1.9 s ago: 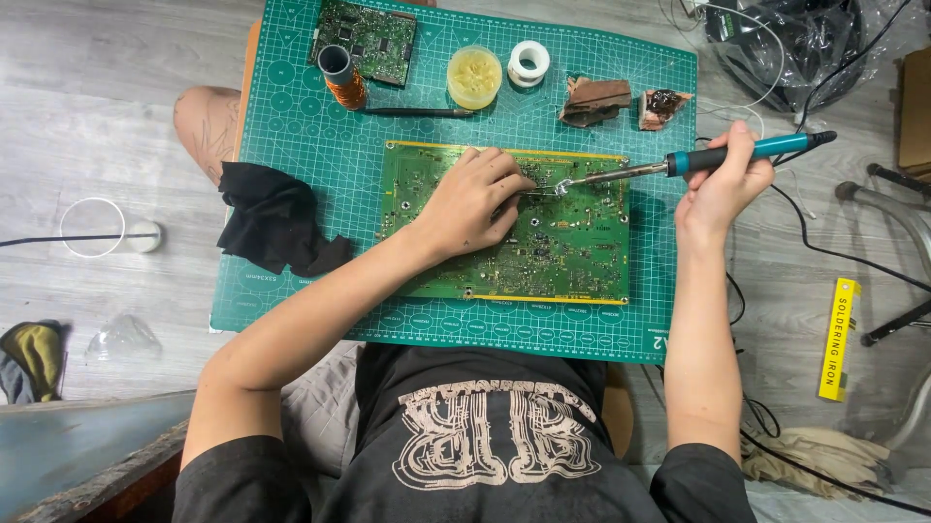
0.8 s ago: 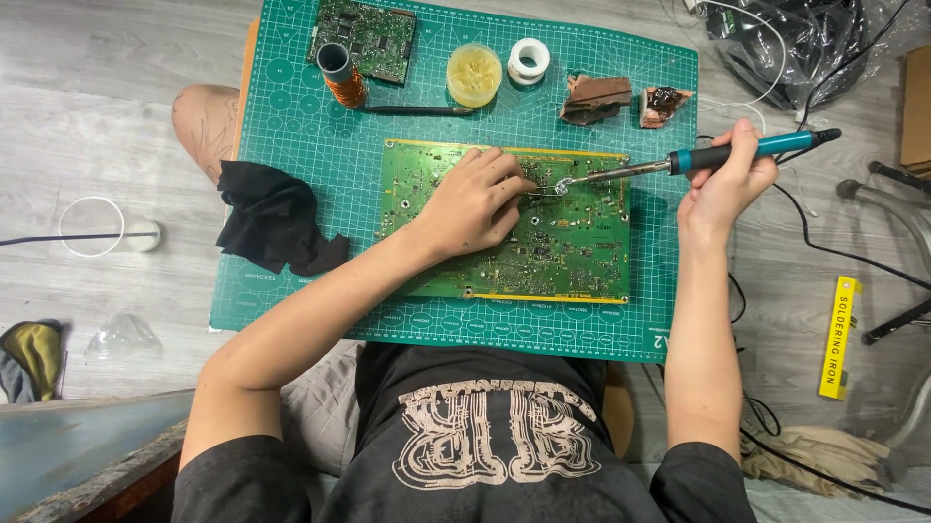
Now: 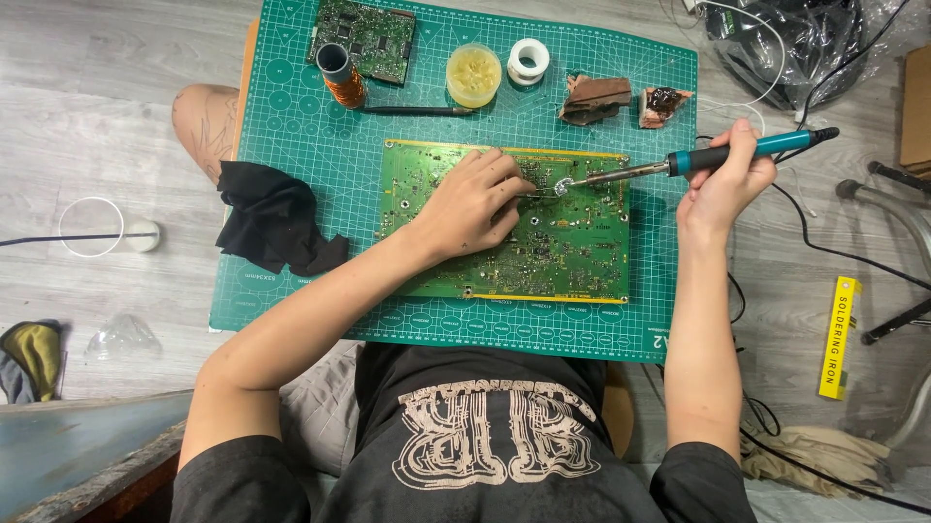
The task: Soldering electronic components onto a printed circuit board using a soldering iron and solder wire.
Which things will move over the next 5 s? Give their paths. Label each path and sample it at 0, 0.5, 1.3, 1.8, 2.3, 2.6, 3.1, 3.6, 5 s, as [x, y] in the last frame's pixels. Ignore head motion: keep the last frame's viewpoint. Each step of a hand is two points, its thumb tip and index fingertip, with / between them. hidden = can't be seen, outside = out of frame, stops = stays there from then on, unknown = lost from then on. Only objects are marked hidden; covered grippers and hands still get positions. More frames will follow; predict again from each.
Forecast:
teal and black soldering iron: [689, 160] [682, 161] [677, 158] [677, 157] [671, 159] [673, 161] [669, 157] stops
right hand: [750, 126]/[724, 149] [738, 125]/[713, 152] [734, 121]/[700, 146] [730, 123]/[700, 145] [723, 122]/[692, 147] [732, 125]/[697, 149] [720, 120]/[690, 145] [722, 124]/[690, 149] [716, 117]/[685, 143]

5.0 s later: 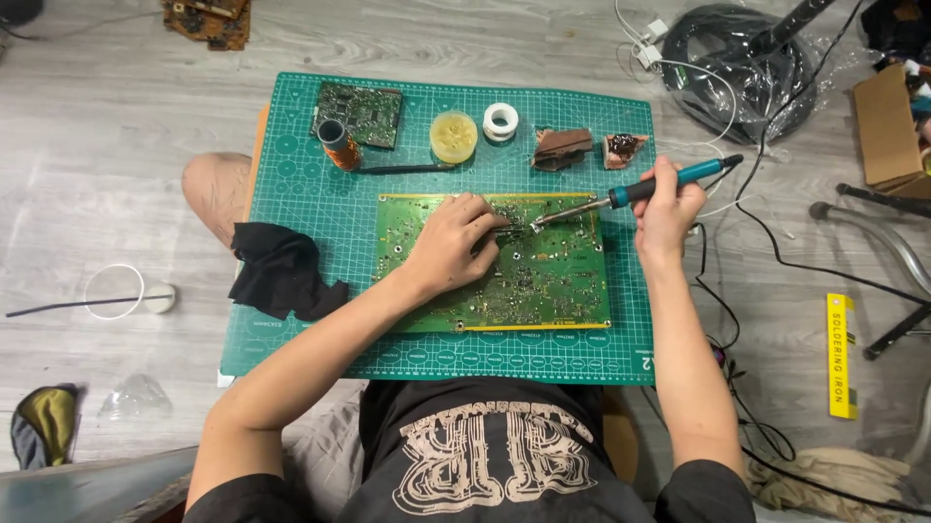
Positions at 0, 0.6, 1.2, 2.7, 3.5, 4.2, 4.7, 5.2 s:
teal and black soldering iron: [630, 193] [636, 193] [636, 195] [635, 199] [658, 196] [657, 197] [634, 198] [635, 197]
right hand: [666, 160]/[644, 184] [672, 160]/[649, 182] [673, 162]/[651, 185] [673, 164]/[652, 189] [707, 167]/[680, 189] [703, 165]/[677, 186] [672, 164]/[650, 186] [671, 163]/[650, 185]

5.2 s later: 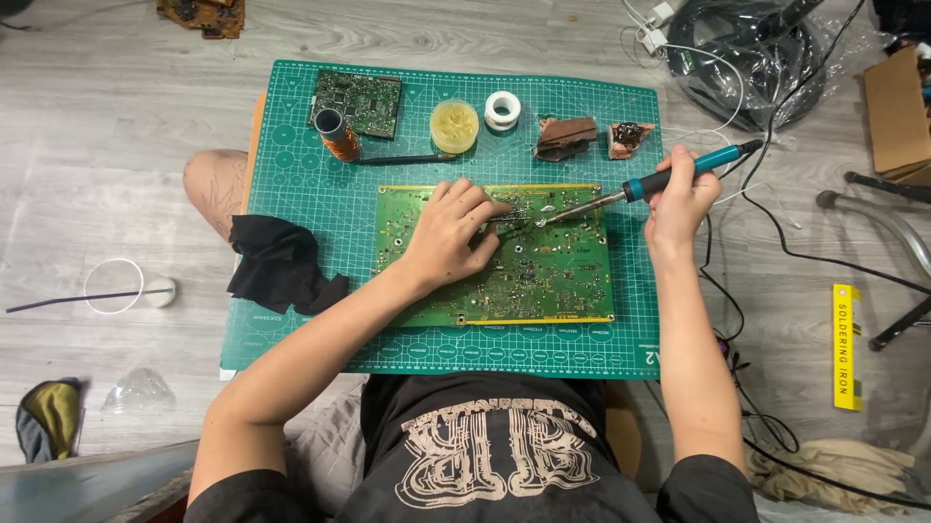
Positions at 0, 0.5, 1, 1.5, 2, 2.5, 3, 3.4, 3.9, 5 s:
black curved-tip tweezers: [502, 216] [503, 217] [503, 217] [507, 225] [501, 227] [506, 228] [506, 228] [505, 227] [505, 226] [459, 166]
left hand: [492, 221]/[508, 209] [491, 221]/[509, 208] [492, 222]/[508, 210] [499, 226]/[509, 221] [494, 227]/[504, 222] [497, 233]/[511, 227] [499, 231]/[510, 225] [498, 229]/[510, 224] [499, 228]/[509, 225] [439, 178]/[467, 161]
right hand: [682, 150]/[660, 173] [682, 160]/[665, 163] [690, 159]/[675, 164] [691, 157]/[675, 165] [693, 155]/[676, 163] [694, 155]/[676, 163] [687, 155]/[671, 163] [699, 157]/[682, 164] stops

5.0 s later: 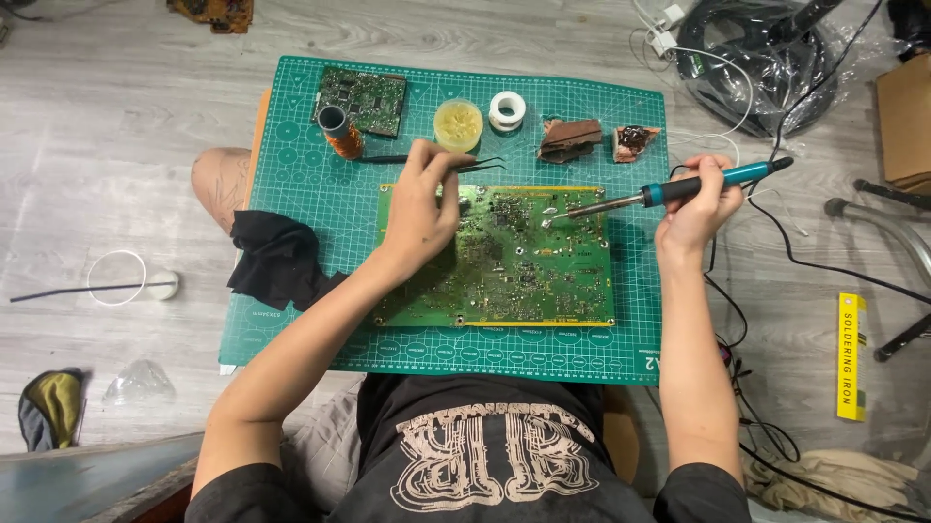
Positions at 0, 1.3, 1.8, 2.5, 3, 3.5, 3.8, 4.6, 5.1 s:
teal and black soldering iron: [665, 192] [685, 163] [696, 166] [692, 163] [658, 178] [653, 183] [656, 183] [668, 166] [663, 179]
black curved-tip tweezers: [464, 166] [455, 172] [454, 172] [454, 170] [461, 178] [465, 182] [467, 182] [480, 200] [484, 212]
left hand: [443, 178]/[473, 161] [443, 184]/[454, 183] [443, 183]/[454, 183] [445, 184]/[453, 179] [453, 188]/[459, 183] [458, 192]/[461, 184] [460, 195]/[462, 185] [475, 207]/[479, 198] [487, 216]/[486, 208]
right hand: [710, 159]/[694, 169] [737, 151]/[709, 159] [748, 157]/[721, 161] [739, 158]/[724, 156] [705, 144]/[683, 163] [695, 144]/[677, 168] [702, 144]/[682, 169] [724, 141]/[691, 156] [714, 145]/[688, 164]

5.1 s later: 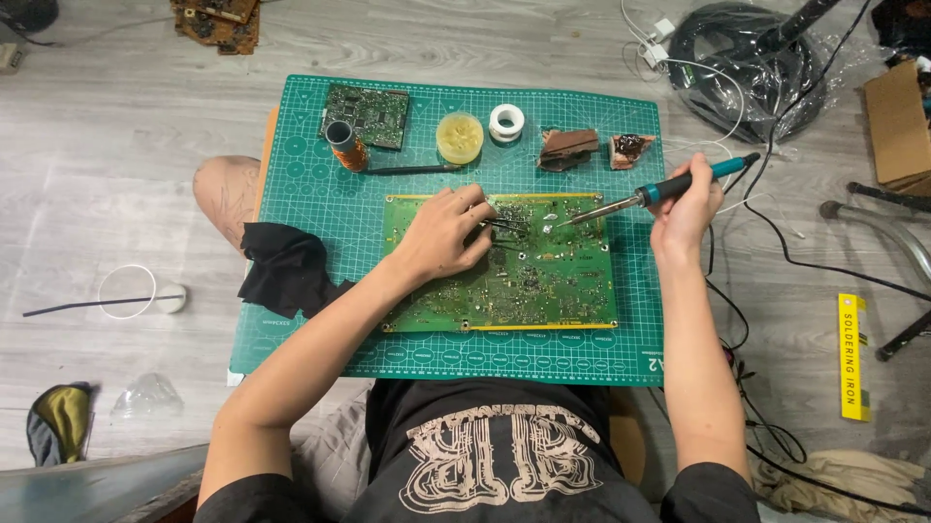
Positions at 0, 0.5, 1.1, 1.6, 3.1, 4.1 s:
black curved-tip tweezers: [487, 222] [500, 229] stops
left hand: [490, 226]/[489, 218] [499, 228]/[509, 221] stops
right hand: [706, 157]/[681, 175] [694, 159]/[670, 181] stops

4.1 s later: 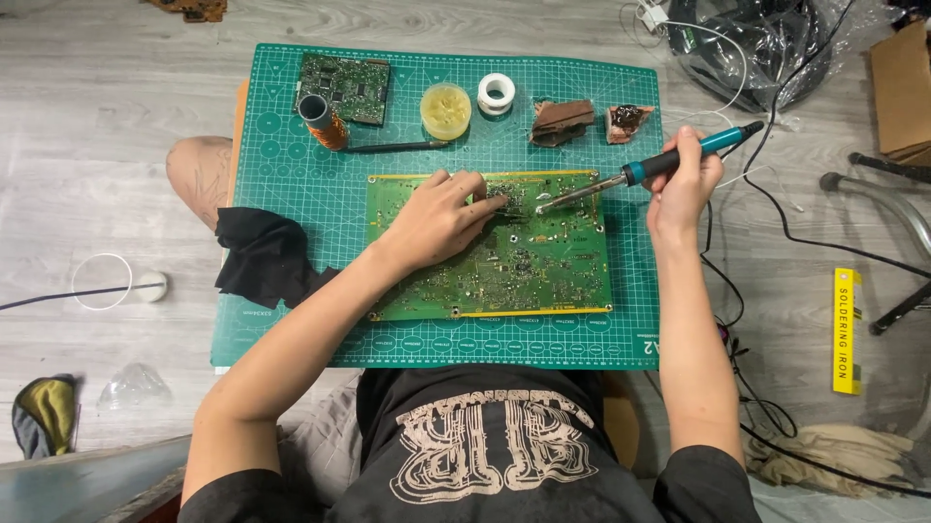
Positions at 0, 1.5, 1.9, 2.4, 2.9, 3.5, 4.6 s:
teal and black soldering iron: [644, 169] [648, 170] [645, 169] [643, 170] [643, 171] [653, 169] [619, 152]
right hand: [693, 127]/[672, 151] [694, 128]/[673, 153] [692, 130]/[673, 153] [687, 130]/[667, 154] [692, 131]/[672, 156] [700, 130]/[679, 154] [645, 158]/[618, 165]

